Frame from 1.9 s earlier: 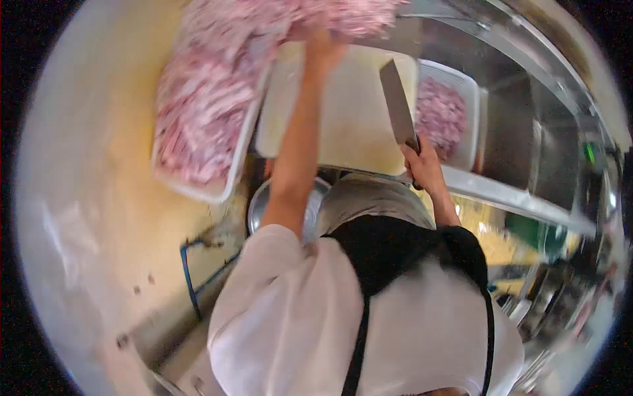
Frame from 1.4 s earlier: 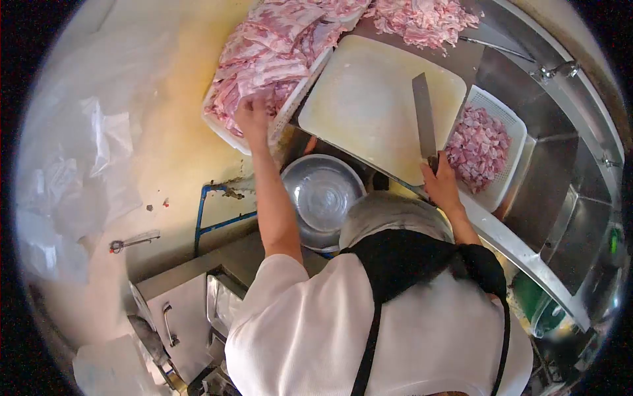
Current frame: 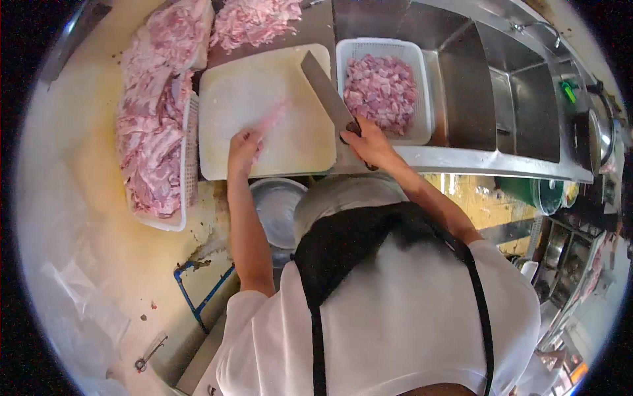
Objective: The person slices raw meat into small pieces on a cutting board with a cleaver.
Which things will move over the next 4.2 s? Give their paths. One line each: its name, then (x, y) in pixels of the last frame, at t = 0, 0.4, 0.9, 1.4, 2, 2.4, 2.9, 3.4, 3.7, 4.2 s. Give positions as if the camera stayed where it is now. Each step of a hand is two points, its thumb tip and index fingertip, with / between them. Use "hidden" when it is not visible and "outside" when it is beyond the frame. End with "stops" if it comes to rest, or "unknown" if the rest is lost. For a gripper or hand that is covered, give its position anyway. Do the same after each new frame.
steel cleaver with dark handle: (330, 101) (325, 97) (328, 96) (329, 96) (279, 94) (268, 106) (287, 79) (297, 100) (282, 70) (314, 85)
thin strip of raw meat: (267, 121) (280, 103) (266, 106) (273, 100) (276, 118) (268, 129) (277, 119) (273, 121) (282, 121) (278, 123)
left hand: (256, 131)/(260, 134) (281, 106)/(271, 103) (266, 107)/(262, 101) (258, 106)/(254, 104) (259, 133)/(257, 134) (258, 132)/(257, 133) (270, 121)/(265, 122) (267, 118)/(271, 118) (263, 127)/(260, 126) (283, 126)/(277, 127)
right hand: (345, 133)/(348, 124) (340, 134)/(347, 121) (341, 131)/(349, 121) (341, 131)/(349, 121) (302, 119)/(305, 106) (290, 131)/(295, 119) (303, 110)/(312, 99) (316, 130)/(323, 118) (296, 109)/(306, 96) (336, 117)/(342, 101)

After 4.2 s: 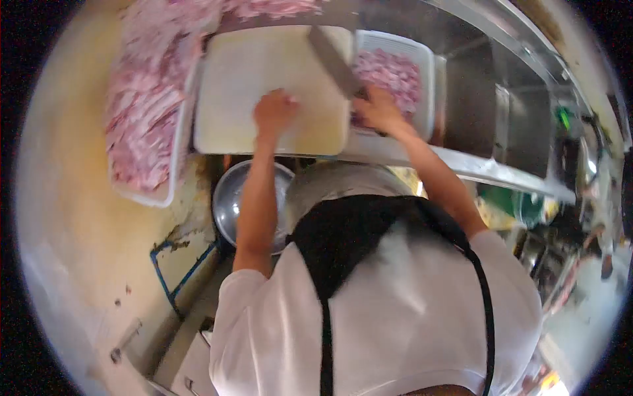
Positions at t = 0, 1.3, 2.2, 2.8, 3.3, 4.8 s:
steel cleaver with dark handle: (336, 67) (326, 84) (320, 73) (306, 45) (337, 73) (329, 37)
thin strip of raw meat: hidden (98, 129) (287, 101) (281, 106) (280, 102) (286, 104)
left hand: (297, 103)/(289, 104) (114, 130)/(113, 125) (262, 118)/(258, 119) (271, 118)/(265, 116) (281, 96)/(280, 102) (260, 108)/(258, 106)
right hand: (355, 102)/(360, 89) (342, 121)/(348, 108) (333, 111)/(339, 99) (315, 89)/(323, 79) (348, 109)/(354, 95) (327, 69)/(339, 53)

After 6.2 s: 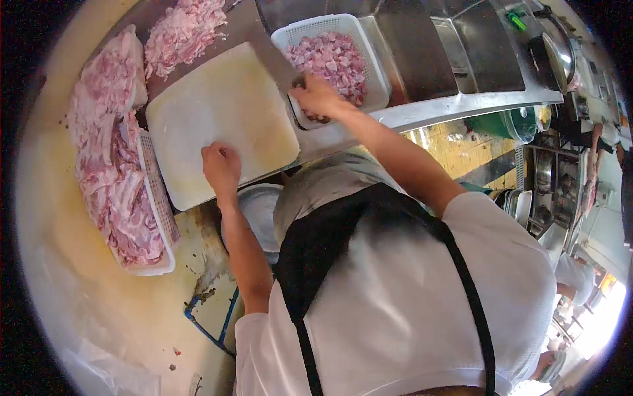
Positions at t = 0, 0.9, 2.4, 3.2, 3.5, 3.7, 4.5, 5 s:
steel cleaver with dark handle: (281, 67) (259, 102) (268, 104) (268, 107) (240, 130) (242, 142) (291, 149) (221, 122)
large piece of raw meat: hidden hidden (110, 164) (215, 115) (213, 117) (211, 116) (210, 118) (219, 112)
left hand: (229, 150)/(226, 148) (121, 204)/(115, 205) (71, 167)/(73, 155) (208, 151)/(207, 152) (222, 148)/(219, 148) (225, 150)/(219, 149) (199, 148)/(198, 148) (201, 123)/(191, 117)
right hand: (293, 93)/(303, 89) (289, 132)/(289, 121) (296, 134)/(296, 120) (298, 135)/(299, 120) (277, 152)/(280, 138) (278, 161)/(278, 147) (337, 162)/(333, 149) (253, 140)/(257, 126)

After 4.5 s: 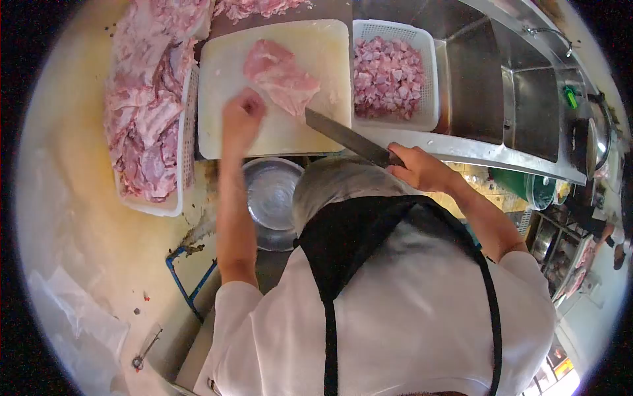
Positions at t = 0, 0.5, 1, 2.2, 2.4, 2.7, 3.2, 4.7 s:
steel cleaver with dark handle: (350, 140) (291, 86) (246, 60) (307, 85) (303, 73) (283, 64) (255, 47) (274, 95)
large piece of raw meat: (281, 77) (283, 76) (284, 79) (279, 75) (279, 75) (284, 75) (288, 79) (253, 113)
short curved strip of raw meat: hidden hidden hidden (271, 117) (254, 116) stops
left hand: (258, 102)/(256, 102) (261, 79)/(253, 70) (259, 68)/(250, 66) (259, 112)/(256, 103) (250, 92)/(241, 79) (265, 65)/(255, 56) (267, 59)/(258, 53) (172, 99)/(169, 89)
right hand: (389, 168)/(389, 154) (316, 116)/(323, 104) (265, 85)/(272, 70) (334, 115)/(342, 104) (330, 106)/(337, 95) (313, 93)/(319, 80) (273, 76)/(277, 51) (302, 123)/(306, 118)

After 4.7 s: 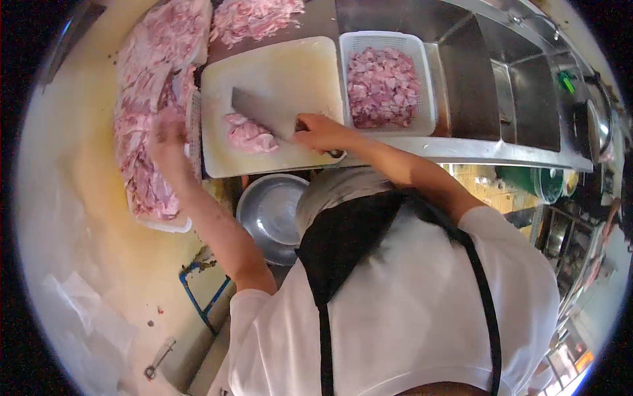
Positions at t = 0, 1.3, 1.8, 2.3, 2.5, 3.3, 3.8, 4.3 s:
steel cleaver with dark handle: (269, 115) (309, 92) (308, 95) (281, 135) (274, 147) (298, 143) (354, 117) (351, 98)
large piece of raw meat: (250, 133) (264, 113) (247, 114) (269, 117) (274, 114) (285, 104) (280, 105) (277, 77)
long fatty strip of raw meat: hidden hidden hidden hidden hidden (193, 122) (214, 101) (214, 101)
left hand: (175, 124)/(172, 115) (241, 112)/(242, 118) (172, 123)/(177, 127) (250, 176)/(246, 186) (263, 177)/(261, 188) (205, 132)/(196, 127) (259, 117)/(255, 113) (275, 80)/(279, 85)
right hand: (296, 139)/(300, 133) (326, 122)/(335, 120) (325, 125)/(334, 120) (318, 160)/(321, 145) (312, 172)/(311, 155) (338, 164)/(337, 150) (380, 155)/(381, 139) (363, 141)/(368, 130)

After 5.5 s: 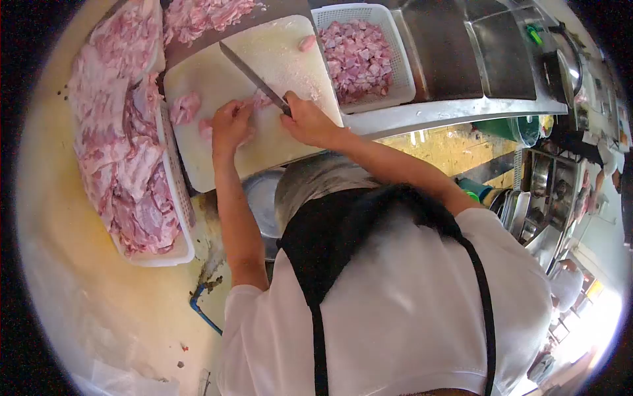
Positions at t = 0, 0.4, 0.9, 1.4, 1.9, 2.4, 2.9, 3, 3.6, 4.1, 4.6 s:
steel cleaver with dark handle: (257, 80) (314, 53) (295, 71) (308, 27) (306, 63) (326, 50) (325, 31) (313, 25) (265, 80) (323, 26) (308, 67)
large piece of raw meat: (257, 101) (285, 81) (261, 94) (288, 88) (288, 88) hidden hidden hidden hidden hidden hidden
long fatty strip of raw meat: (185, 108) (185, 108) (185, 108) (185, 108) (186, 107) (229, 67) (272, 92) (271, 92) (262, 102) (283, 89) (285, 89)
left hand: (250, 103)/(246, 112) (270, 93)/(269, 93) (262, 88)/(259, 92) (263, 92)/(258, 90) (199, 112)/(190, 107) (207, 71)/(213, 70) (253, 109)/(244, 121) (254, 109)/(246, 120) (251, 107)/(249, 115) (274, 95)/(266, 96) (276, 92)/(276, 90)
right hand: (284, 114)/(288, 99) (328, 91)/(335, 79) (321, 99)/(326, 85) (308, 77)/(320, 61) (331, 99)/(335, 80) (343, 89)/(349, 82) (329, 72)/(340, 56) (311, 74)/(323, 60) (287, 112)/(293, 99) (324, 67)/(336, 57) (328, 103)/(335, 91)

